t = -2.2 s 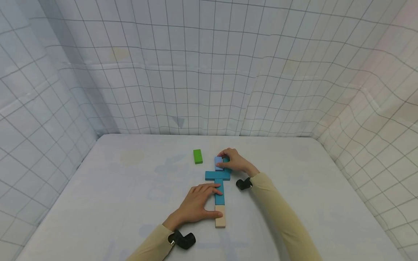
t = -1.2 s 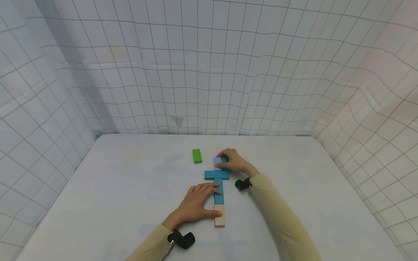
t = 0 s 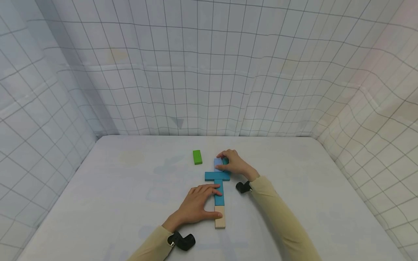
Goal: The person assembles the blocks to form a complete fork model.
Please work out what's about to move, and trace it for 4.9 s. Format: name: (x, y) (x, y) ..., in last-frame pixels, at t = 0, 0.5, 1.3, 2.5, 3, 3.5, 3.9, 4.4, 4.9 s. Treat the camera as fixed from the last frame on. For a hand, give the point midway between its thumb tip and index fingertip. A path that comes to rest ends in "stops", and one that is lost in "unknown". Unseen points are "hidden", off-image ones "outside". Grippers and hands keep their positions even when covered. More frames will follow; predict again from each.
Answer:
right hand: (210, 163) (209, 167) (211, 172) (212, 176) (213, 181) stops

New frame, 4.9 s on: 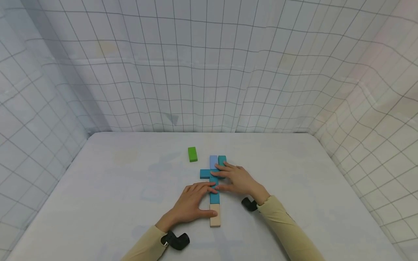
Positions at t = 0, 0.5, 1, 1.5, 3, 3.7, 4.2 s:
green block: (193, 154) (193, 154) (193, 154) (193, 154) (200, 160) stops
left hand: (210, 202) (211, 202) (208, 194) (187, 155) (190, 159) stops

